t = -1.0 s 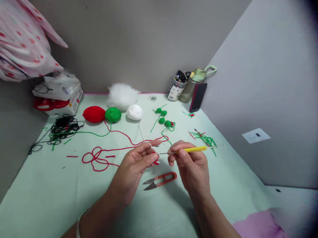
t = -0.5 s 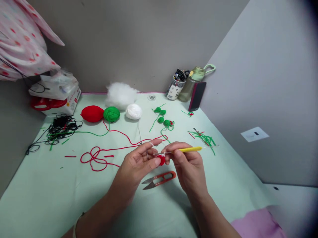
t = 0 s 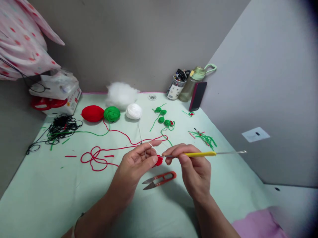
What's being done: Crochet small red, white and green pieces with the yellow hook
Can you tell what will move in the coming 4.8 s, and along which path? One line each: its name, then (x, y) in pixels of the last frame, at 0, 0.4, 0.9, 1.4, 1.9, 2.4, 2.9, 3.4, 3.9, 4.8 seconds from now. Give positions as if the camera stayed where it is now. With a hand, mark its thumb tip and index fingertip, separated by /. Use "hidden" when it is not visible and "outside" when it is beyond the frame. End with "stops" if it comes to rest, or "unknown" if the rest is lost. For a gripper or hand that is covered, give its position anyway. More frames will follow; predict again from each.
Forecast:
yellow-handled crochet hook: (198, 155) (200, 178) (193, 148) (198, 186) (196, 177) (194, 168) (200, 151) (194, 154) (192, 152) (199, 153)
small red and white crochet piece: (158, 160) (159, 159) (165, 163) (159, 161) (165, 162) (164, 163) (156, 161) (160, 160) (159, 160) (156, 160)
left hand: (160, 154)/(160, 141) (161, 155)/(159, 139) (164, 161)/(166, 144) (157, 154)/(160, 144) (169, 160)/(169, 145) (166, 159)/(163, 140) (161, 154)/(162, 141) (164, 156)/(163, 147) (162, 156)/(161, 146) (161, 152)/(158, 154)
right hand: (180, 153)/(172, 156) (174, 165)/(165, 164) (182, 150)/(176, 155) (172, 168)/(161, 167) unknown

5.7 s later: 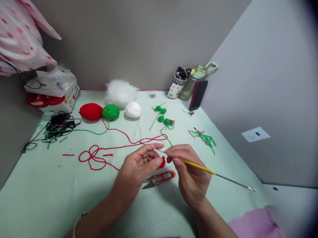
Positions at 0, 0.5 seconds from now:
yellow-handled crochet hook: (198, 167) (203, 156)
small red and white crochet piece: (161, 162) (155, 157)
left hand: (164, 156)/(163, 147) (159, 149)/(157, 148)
right hand: (172, 157)/(166, 156) (182, 150)/(176, 149)

